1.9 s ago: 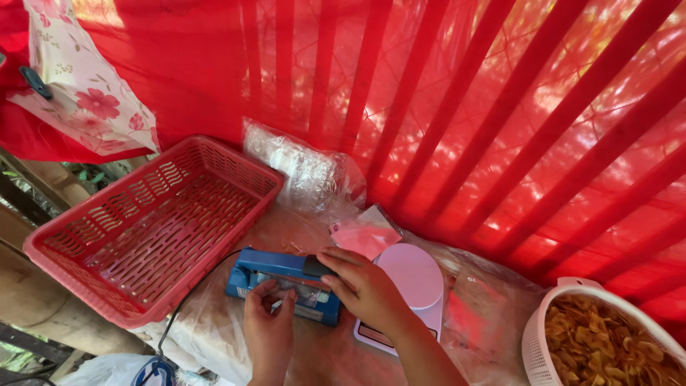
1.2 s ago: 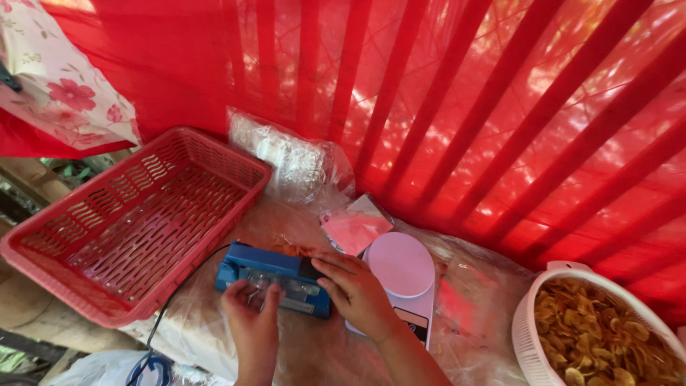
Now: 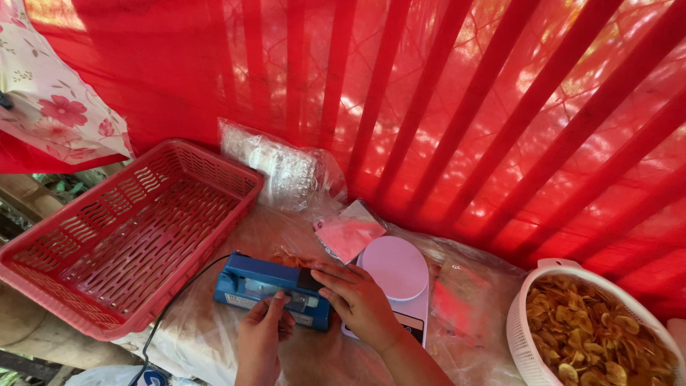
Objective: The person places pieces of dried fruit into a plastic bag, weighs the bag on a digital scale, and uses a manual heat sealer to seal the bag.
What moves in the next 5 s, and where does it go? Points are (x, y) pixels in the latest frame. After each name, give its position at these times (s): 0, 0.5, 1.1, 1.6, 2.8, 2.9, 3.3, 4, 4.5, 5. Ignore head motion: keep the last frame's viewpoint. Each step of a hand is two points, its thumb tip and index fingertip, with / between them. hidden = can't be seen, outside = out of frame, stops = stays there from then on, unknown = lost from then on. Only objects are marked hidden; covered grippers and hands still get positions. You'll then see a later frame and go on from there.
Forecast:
clear bag of dried fruit: (283, 269) (284, 272) (282, 288) (289, 269) (290, 268) (291, 268) (291, 271) (322, 299) (372, 334) (368, 338)
left hand: (278, 295)/(288, 303) (281, 297)/(289, 303) (286, 298)/(294, 305) (286, 297)/(295, 305) (289, 303)/(292, 311) (290, 302)/(293, 312) (293, 305)/(299, 315) (315, 304)/(324, 312) (349, 312)/(344, 294) (354, 325)/(362, 313)
right hand: (321, 292)/(314, 271) (320, 294)/(311, 266) (315, 288)/(305, 262) (318, 303)/(309, 278) (316, 305)/(311, 284) (317, 305)/(312, 283) (316, 307)/(310, 287) (343, 313)/(350, 260) (386, 337)/(374, 322) (378, 332)/(366, 316)

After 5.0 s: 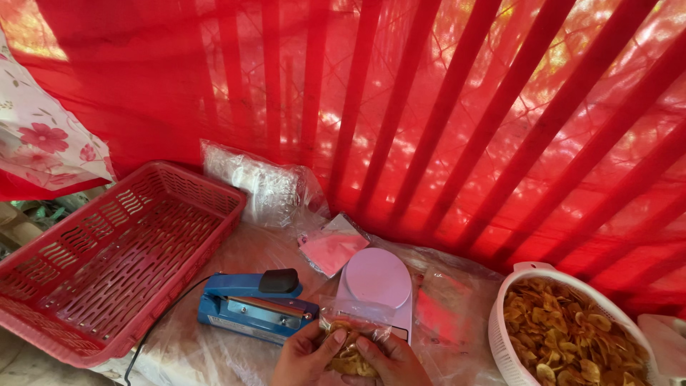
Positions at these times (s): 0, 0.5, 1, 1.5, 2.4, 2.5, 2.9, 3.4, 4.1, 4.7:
clear bag of dried fruit: (353, 346) (354, 347) (357, 353) (332, 333) (318, 309) (315, 306) (288, 306) (282, 315) (280, 310) (278, 305)
left hand: (338, 334)/(346, 322) (341, 337)/(349, 324) (346, 340)/(354, 329) (302, 320)/(322, 326) (290, 330)/(291, 314) (290, 335)/(273, 312) (281, 333)/(275, 323) (273, 324)/(264, 315) stops
right hand: (362, 340)/(350, 324) (364, 342)/(352, 329) (371, 350)/(363, 332) (359, 328)/(352, 307) (342, 302)/(338, 288) (339, 298)/(336, 283) (298, 282)/(291, 265) (306, 269)/(301, 251) (297, 314)/(293, 287) (302, 318)/(292, 299)

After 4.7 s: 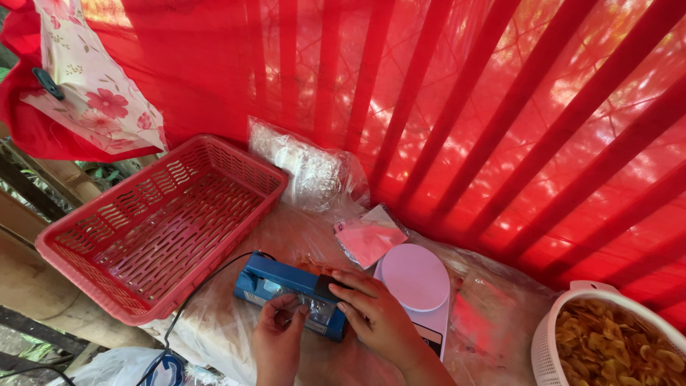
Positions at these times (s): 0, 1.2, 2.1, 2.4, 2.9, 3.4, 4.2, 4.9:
clear bag of dried fruit: (312, 289) (311, 274) (310, 295) (345, 311) (404, 335) (399, 339) (196, 212) (227, 210)
left hand: (303, 310)/(294, 299) (305, 304)/(312, 310) (306, 303)/(313, 314) (342, 300)/(351, 308) (388, 322)/(377, 284) (384, 327)/(393, 318) (190, 191)/(190, 181) (439, 332)/(443, 317)
right hand: (339, 307)/(330, 287) (339, 303)/(332, 288) (335, 290)/(330, 275) (361, 340)/(379, 275) (412, 343)/(399, 321) (402, 343)/(388, 323) (458, 360)/(448, 343) (496, 357)/(496, 342)

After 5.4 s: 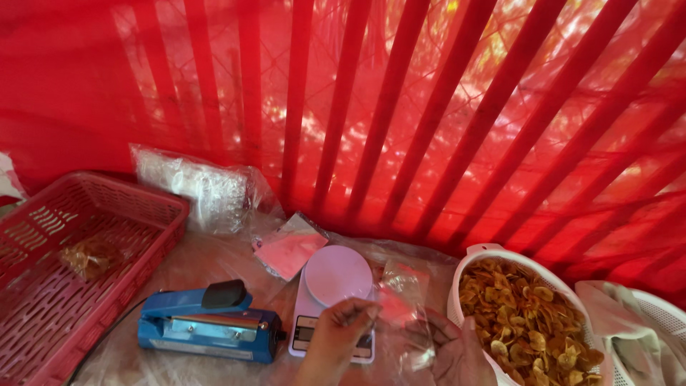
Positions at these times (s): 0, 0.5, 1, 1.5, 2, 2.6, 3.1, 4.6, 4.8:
small clear plastic bag: (405, 332) (398, 307) (398, 344) (408, 309) (410, 307) (409, 309) (407, 310) (410, 311) (415, 303)
left hand: (373, 312)/(379, 310) (366, 317)/(340, 287) (387, 336)/(382, 313) (392, 315)/(406, 295) (396, 302)/(409, 286) (396, 302)/(408, 289) (393, 304)/(404, 291) (402, 309)/(414, 291) (405, 303)/(412, 279)
right hand: (459, 321)/(422, 316) (406, 336)/(411, 322) (409, 345)/(419, 329) (503, 340)/(541, 316) (505, 323)/(520, 294) (510, 328)/(517, 299) (545, 305)/(557, 306) (517, 292)/(508, 275) (431, 273)/(430, 258)

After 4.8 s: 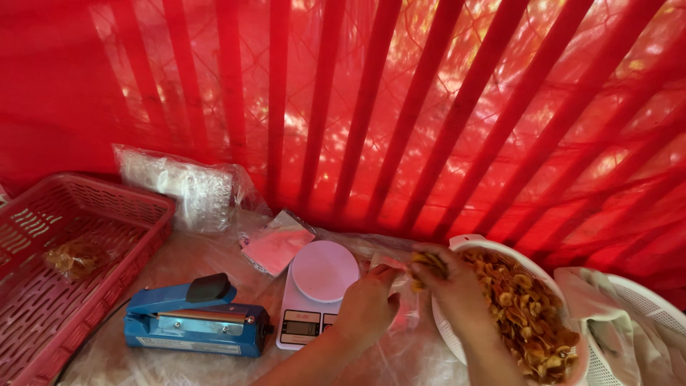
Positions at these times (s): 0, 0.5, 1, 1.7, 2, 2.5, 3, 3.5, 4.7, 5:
small clear plastic bag: (404, 297) (395, 299) (389, 293) (396, 295) (395, 293) (396, 297) (396, 298) (378, 284) (326, 271) (328, 266)
handful of dried fruit chips: hidden hidden hidden hidden (499, 297) (524, 281) (398, 267) (374, 279) hidden hidden
left hand: (394, 297)/(401, 273) (393, 292)/(393, 263) (380, 285)/(383, 254) (384, 293)/(387, 260) (386, 294)/(391, 261) (386, 299)/(395, 267) (385, 291)/(386, 257) (375, 275)/(373, 251) (323, 294)/(335, 282) (317, 293)/(327, 281)
right hand: (420, 267)/(418, 252) (400, 287)/(392, 254) (530, 264)/(543, 264) (468, 280)/(481, 260) (491, 311)/(490, 286) (514, 281)/(510, 269) (391, 268)/(390, 247) (392, 277)/(379, 257) (502, 284)/(514, 274) (496, 336)/(516, 300)

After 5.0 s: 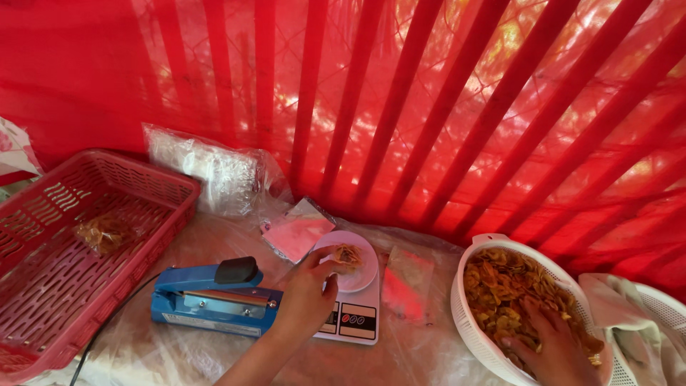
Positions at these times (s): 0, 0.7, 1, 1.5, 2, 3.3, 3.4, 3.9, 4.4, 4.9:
small clear plastic bag: (345, 257) (359, 272) (377, 295) (394, 299) (399, 296) (395, 289) (392, 289) (376, 274) (379, 286) (370, 275)
handful of dried fruit chips: hidden hidden (544, 309) (472, 270) (417, 278) hidden hidden hidden hidden hidden
left hand: (334, 284)/(344, 272) (355, 262)/(361, 252) (378, 278)/(384, 275) (396, 288)/(402, 279) (401, 282)/(407, 273) (377, 280)/(394, 264) (376, 279)/(392, 264) (373, 265)/(384, 249) (377, 280)/(388, 265) (356, 262)/(363, 253)
right hand: (510, 336)/(531, 301) (503, 318)/(506, 292) (532, 308)/(530, 299) (475, 277)/(473, 263) (417, 284)/(421, 264) (405, 272)/(409, 262) (408, 272)/(411, 265) (358, 373)/(370, 356) (387, 288)/(384, 277) (393, 266)/(389, 255)

